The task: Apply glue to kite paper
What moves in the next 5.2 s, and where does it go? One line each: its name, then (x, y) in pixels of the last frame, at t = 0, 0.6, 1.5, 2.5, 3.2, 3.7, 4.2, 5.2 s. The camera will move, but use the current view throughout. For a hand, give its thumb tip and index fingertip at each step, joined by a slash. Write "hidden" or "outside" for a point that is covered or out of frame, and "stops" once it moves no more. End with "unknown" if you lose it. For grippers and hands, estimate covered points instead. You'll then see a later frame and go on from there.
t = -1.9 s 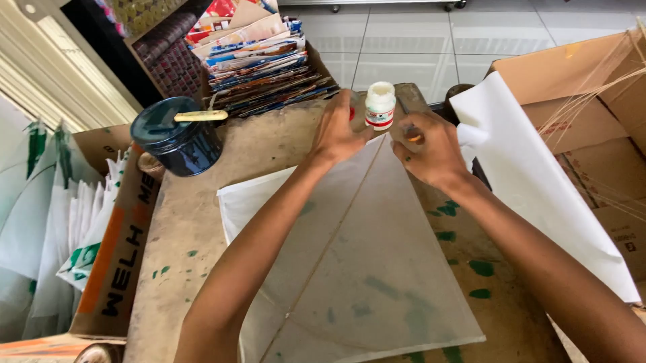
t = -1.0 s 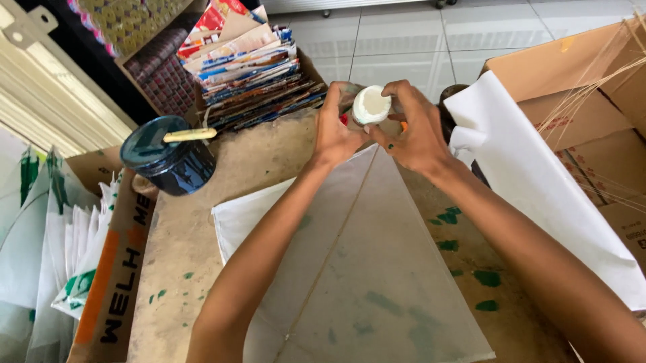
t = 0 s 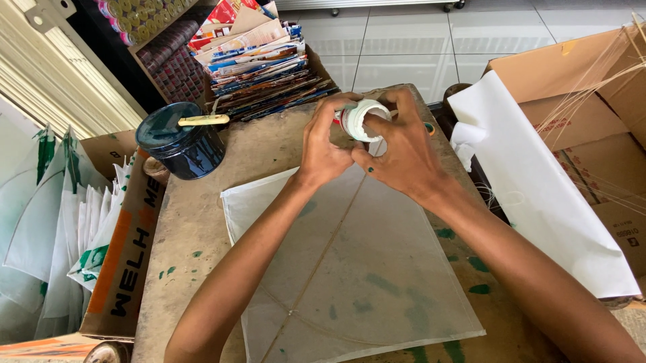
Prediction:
white glue jar with red label: (362, 120) (364, 123) (359, 103) (371, 116) stops
left hand: (362, 136)/(357, 105) (366, 137)/(358, 107) (368, 125)/(343, 92) (380, 131)/(363, 110) (379, 162)/(384, 147) (380, 170)/(383, 153) (373, 173)/(382, 155) (366, 175)/(371, 162)
right hand: (356, 142)/(362, 124) (358, 145)/(363, 130) (386, 132)/(398, 100) (399, 166)/(403, 143) (393, 173)/(399, 148) (404, 157)/(399, 139) (410, 158)/(388, 145) (408, 155)/(387, 147)

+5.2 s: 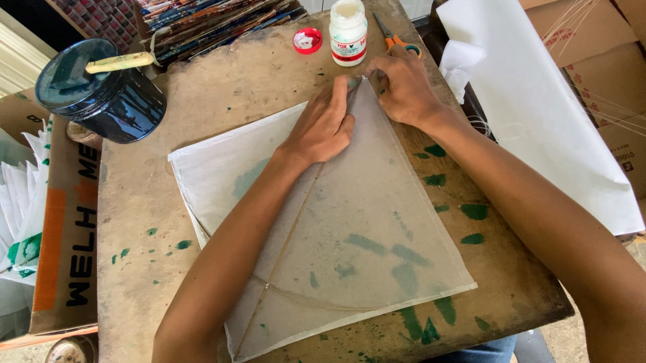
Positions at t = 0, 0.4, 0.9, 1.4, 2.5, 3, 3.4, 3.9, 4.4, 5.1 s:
left hand: (342, 117)/(348, 99) (343, 117)/(347, 105) (348, 116)/(357, 98) (349, 116)/(356, 102) (383, 138)/(361, 98) (375, 133)/(359, 99) (351, 122)/(356, 91) (345, 124)/(352, 92) stops
right hand: (391, 87)/(366, 79) (390, 85)/(366, 81) (407, 105)/(379, 94) (407, 115)/(380, 105) (424, 142)/(398, 142) (427, 145)/(398, 142) (411, 109)/(379, 80) (389, 89)/(361, 76) (387, 89)/(358, 75) (388, 99)/(362, 80)

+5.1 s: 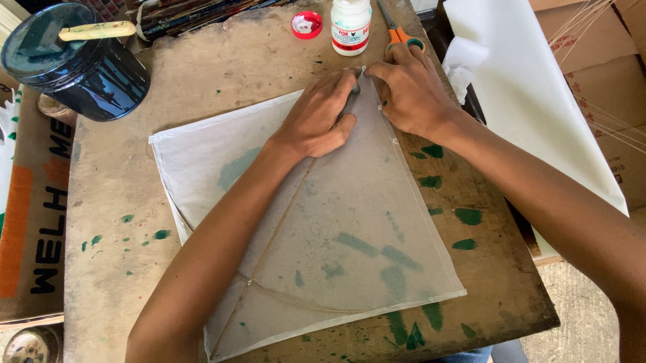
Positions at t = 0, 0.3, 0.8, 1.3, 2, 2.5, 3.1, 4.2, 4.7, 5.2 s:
left hand: (346, 116)/(356, 87) (356, 117)/(356, 83) (356, 117)/(355, 87) (367, 126)/(361, 89) (364, 129)/(360, 89) (363, 129)/(358, 91) (363, 129)/(358, 89) (368, 129)/(358, 79) stops
right hand: (391, 94)/(366, 72) (394, 99)/(369, 83) (397, 112)/(375, 101) (402, 115)/(377, 108) (405, 122)/(375, 104) (410, 134)/(379, 118) (409, 119)/(378, 92) (396, 113)/(374, 93) (396, 104)/(368, 92) (397, 114)/(371, 98)

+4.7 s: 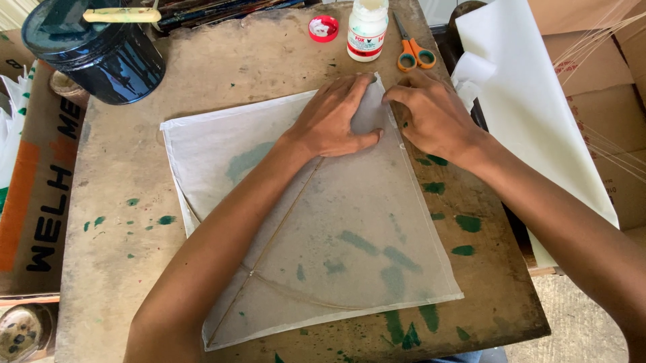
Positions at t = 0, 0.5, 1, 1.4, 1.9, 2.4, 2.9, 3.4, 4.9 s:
white glue jar with red label: (367, 29) (367, 29) (367, 29) (367, 29) (367, 29) (367, 29) (367, 29) (367, 29) (357, 17)
left hand: (382, 134)/(376, 80) (382, 134)/(378, 83) (382, 134)/(378, 85) (378, 135)/(375, 89) (373, 128)/(378, 101) (389, 149)/(381, 101) (392, 157)/(382, 107) (384, 154)/(379, 104) (377, 153)/(368, 109)
right hand: (411, 113)/(384, 99) (410, 122)/(386, 105) (414, 120)/(390, 104) (418, 139)/(405, 120) (402, 152)/(399, 130) (416, 100)/(405, 81) (417, 142)/(397, 133) (418, 151)/(393, 144) (351, 38)/outside

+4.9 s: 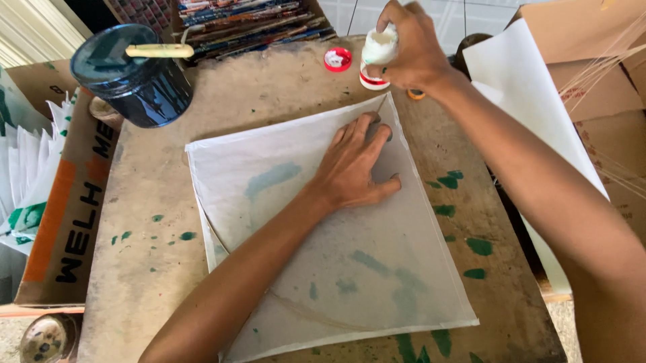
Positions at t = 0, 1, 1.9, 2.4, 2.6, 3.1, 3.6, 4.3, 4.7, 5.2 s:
white glue jar with red label: (378, 58) (399, 144) (402, 144) (401, 143) (406, 137) (436, 111) (432, 106) (428, 97) stops
left hand: (396, 183)/(387, 140) (396, 165)/(393, 128) (386, 162)/(394, 128) (389, 164)/(392, 120) (401, 165)/(390, 111) (392, 174)/(385, 139) (403, 185)/(399, 153) (394, 183)/(408, 153) (393, 183)/(407, 161) (398, 188)/(406, 163)
right hand: (370, 75)/(381, 32) (391, 165)/(400, 146) (394, 165)/(409, 156) (388, 161)/(406, 145) (398, 153)/(421, 142) (427, 129)/(453, 80) (429, 123)/(460, 78) (421, 179)/(419, 162) (419, 184)/(420, 164) (416, 183)/(417, 165)

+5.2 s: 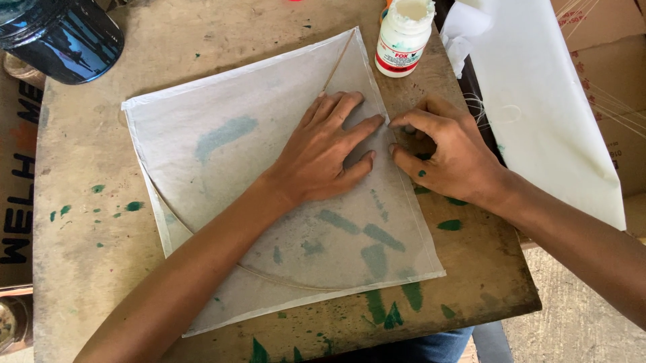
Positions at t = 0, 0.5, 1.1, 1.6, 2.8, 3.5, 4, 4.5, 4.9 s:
white glue jar with red label: (404, 37) (404, 37) (404, 37) (404, 37) (404, 37) (401, 36) (379, 109) stops
left hand: (370, 153)/(379, 122) (376, 156)/(379, 122) (373, 154)/(377, 121) (373, 157)/(376, 121) (376, 160)/(377, 122) (375, 153)/(355, 104) (370, 129)/(362, 73) (371, 132)/(367, 82) (371, 132)/(366, 80)
right hand: (390, 145)/(391, 124) (388, 148)/(391, 134) (393, 160)/(390, 134) (395, 180)/(393, 157) (446, 81)/(432, 54) (383, 65)/(399, 21) (375, 134)/(381, 116) stops

